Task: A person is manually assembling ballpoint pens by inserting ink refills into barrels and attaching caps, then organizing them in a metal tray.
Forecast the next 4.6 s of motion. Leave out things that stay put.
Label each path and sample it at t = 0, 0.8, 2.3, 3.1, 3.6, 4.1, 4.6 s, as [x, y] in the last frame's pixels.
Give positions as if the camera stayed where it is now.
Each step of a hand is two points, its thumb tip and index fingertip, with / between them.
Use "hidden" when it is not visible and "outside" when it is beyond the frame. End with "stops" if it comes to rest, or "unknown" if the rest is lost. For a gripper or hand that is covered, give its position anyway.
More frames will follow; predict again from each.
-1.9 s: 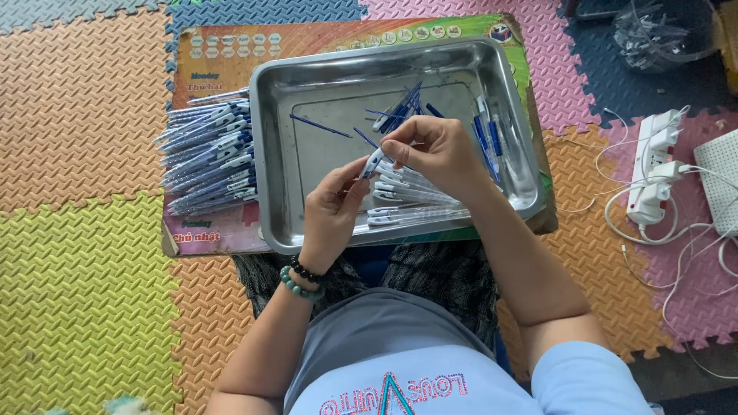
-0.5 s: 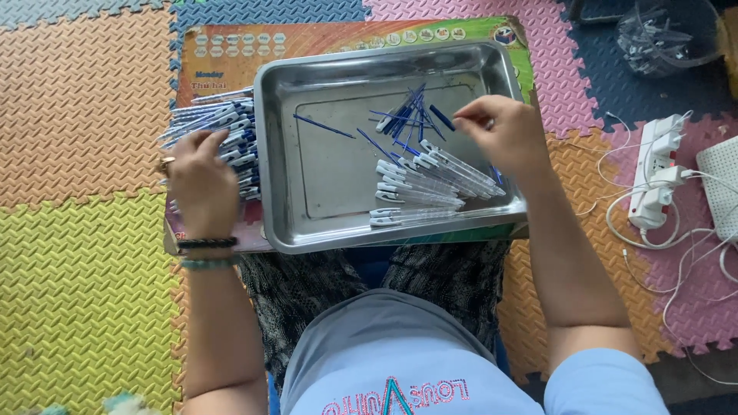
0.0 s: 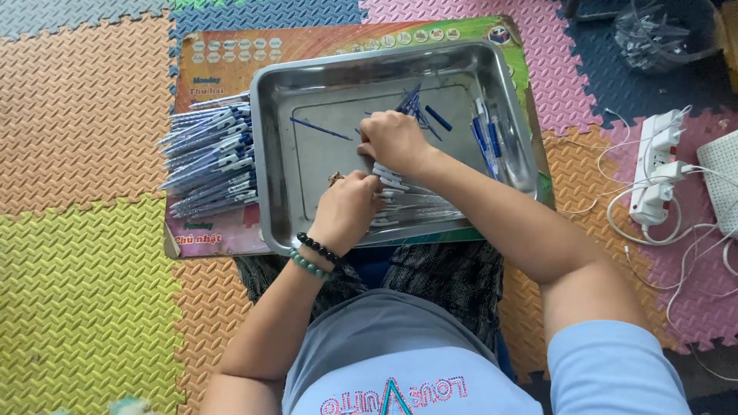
clear pen barrel with white clip: [411, 218] [350, 192] [347, 172] [371, 184] [376, 183] [371, 184] [370, 182]
thin blue ink refill: [374, 145] [374, 145] [375, 146] [400, 104] [390, 123] hidden hidden
left hand: [380, 204]/[378, 194] [369, 201]/[368, 184] [352, 171]/[347, 146] [379, 189]/[372, 160] [381, 193]/[377, 164] [377, 189]/[369, 158] [375, 188]/[366, 156]
right hand: [362, 149]/[369, 142] [397, 144]/[387, 136] [377, 147]/[384, 145] [401, 107]/[421, 65] [390, 124]/[402, 89] [450, 80]/[447, 74] [466, 98]/[476, 97]

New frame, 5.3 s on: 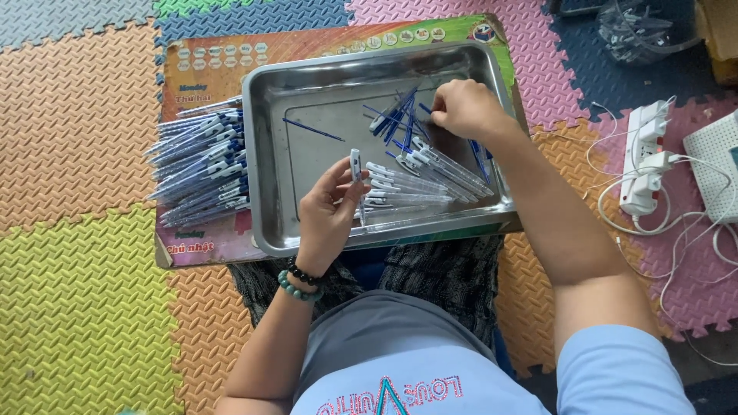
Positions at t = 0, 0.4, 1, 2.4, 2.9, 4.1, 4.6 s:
clear pen barrel with white clip: [357, 181] [357, 177] [364, 173] [361, 171] [361, 171] [200, 170] hidden
dark blue pen cap piece: [429, 112] [386, 141] [387, 142] [374, 152] [375, 152] hidden hidden
left hand: [361, 185]/[354, 156] [361, 184]/[359, 157] [360, 185]/[364, 158] [358, 184]/[362, 163] [359, 185]/[364, 163] [199, 181]/[199, 170] [205, 193]/[208, 173]
right hand: [435, 113]/[435, 112] [394, 136]/[390, 136] [383, 142]/[384, 123] [376, 149]/[378, 150] [377, 148]/[378, 150] [426, 107]/[428, 99] [445, 120]/[445, 119]

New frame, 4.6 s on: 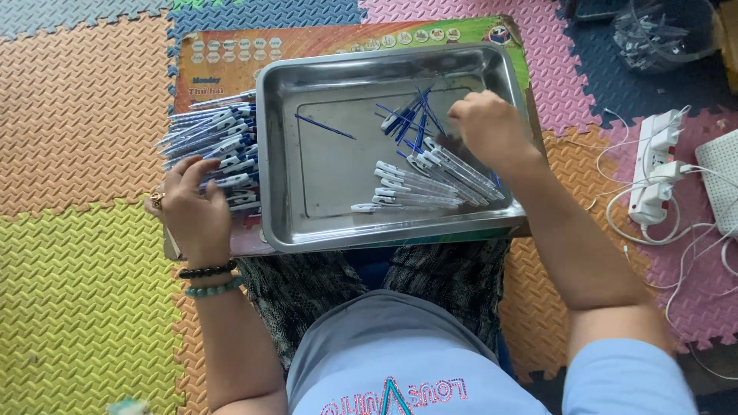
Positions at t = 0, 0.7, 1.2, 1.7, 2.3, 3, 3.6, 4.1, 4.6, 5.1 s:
clear pen barrel with white clip: [393, 207] [393, 210] [379, 191] [384, 184] [375, 188] [371, 180] [371, 179] [372, 178] [365, 179] [364, 183]
thin blue ink refill: [434, 118] [434, 118] [434, 118] [434, 118] [433, 118] [409, 96] [395, 105] [381, 122] hidden hidden
left hand: [215, 186]/[219, 166] [359, 219]/[354, 208] [383, 185]/[383, 164] [388, 192]/[386, 168] [379, 199]/[378, 181] [371, 190]/[372, 162] [369, 188]/[372, 162] [372, 188]/[372, 161] [365, 183]/[361, 153] [367, 186]/[344, 142]
right hand: [458, 121]/[458, 120] [466, 120]/[458, 114] [409, 150]/[415, 135] [393, 176]/[391, 164] [431, 101]/[428, 90] [403, 112]/[426, 48] [391, 115]/[407, 62] [376, 134]/[381, 89] [427, 110]/[426, 105] [507, 132]/[505, 135]

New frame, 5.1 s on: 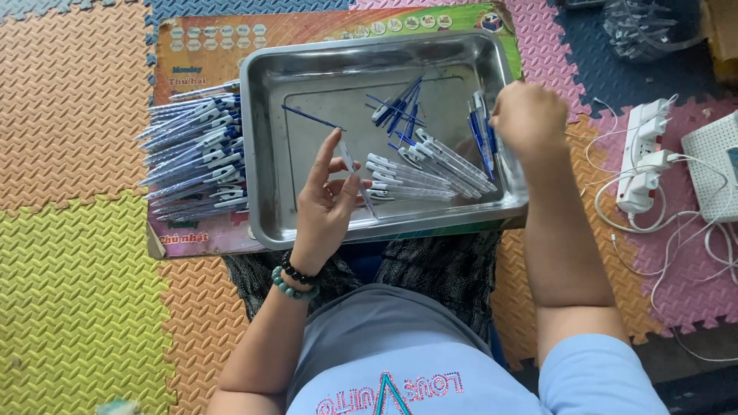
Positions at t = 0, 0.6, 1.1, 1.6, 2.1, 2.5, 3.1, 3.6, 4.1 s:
clear pen barrel with white clip: [355, 175] [357, 175] [357, 173] [361, 169] [369, 174] stops
dark blue pen cap piece: hidden hidden [456, 139] [387, 153] [387, 128] [384, 134] [388, 141] [373, 152] [380, 144]
left hand: [359, 178]/[334, 133] [361, 179]/[340, 135] [364, 182]/[351, 142] [366, 183]/[362, 151] [372, 188]/[371, 158] stops
right hand: [500, 122]/[498, 125] [464, 125]/[461, 126] [460, 138]/[460, 135] [379, 166]/[381, 152] [384, 131]/[391, 104] [384, 138]/[387, 113] [389, 137]/[394, 119] [370, 153]/[367, 134] [380, 142]/[379, 125]

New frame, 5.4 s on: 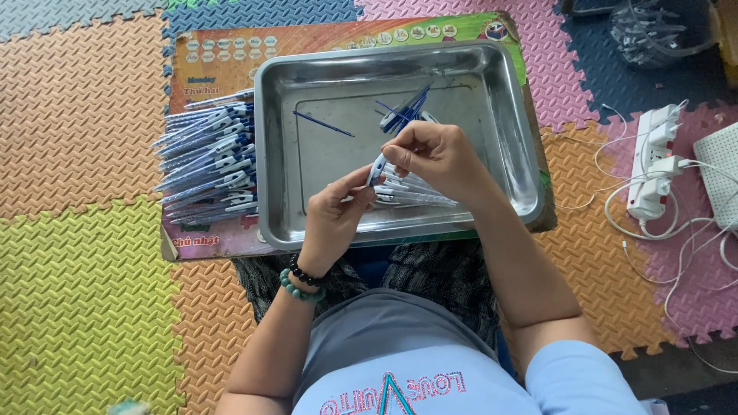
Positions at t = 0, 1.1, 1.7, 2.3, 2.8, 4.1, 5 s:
clear pen barrel with white clip: [375, 174] [207, 156] hidden hidden hidden hidden hidden
clear pen barrel with white clip: hidden [412, 200] [412, 200] [415, 201] [387, 185] [368, 175] [372, 176]
left hand: [372, 192]/[375, 166] [197, 170]/[205, 153] [220, 188]/[217, 151] [384, 199]/[390, 184] [390, 189]/[390, 179] [375, 183]/[375, 158] [373, 185]/[375, 159]
right hand: [389, 152]/[388, 152] [446, 127]/[449, 125] [462, 153]/[460, 150] [455, 171]/[456, 167] [397, 205]/[396, 192] [403, 115]/[405, 106] [399, 138]/[398, 133]

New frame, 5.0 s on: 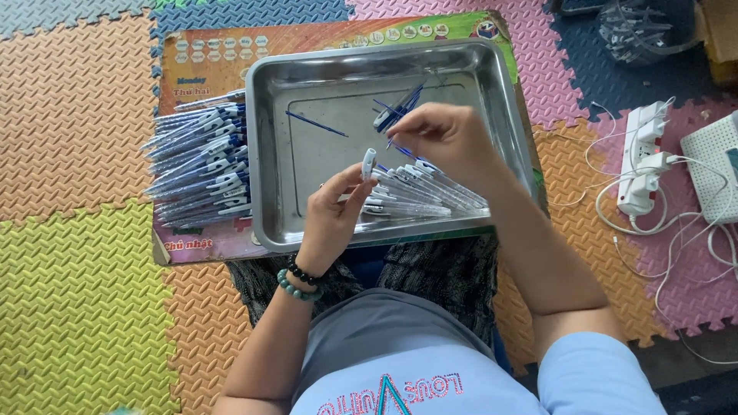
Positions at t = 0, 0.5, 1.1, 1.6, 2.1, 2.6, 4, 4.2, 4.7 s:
clear pen barrel with white clip: [367, 176] [364, 175] [378, 174] [384, 179] [371, 173] [373, 173] [378, 175] stops
thin blue ink refill: [453, 164] [452, 164] [435, 125] [400, 158] hidden hidden hidden hidden hidden
left hand: [367, 186]/[369, 159] [368, 184]/[369, 160] [371, 190]/[376, 167] stops
right hand: [393, 138]/[392, 133] [446, 156]/[450, 159] [405, 138]/[410, 137] [390, 159]/[382, 157] [442, 138]/[442, 132] [441, 143]/[444, 139] [404, 135]/[401, 108] [405, 126]/[404, 102] [398, 138]/[400, 118]

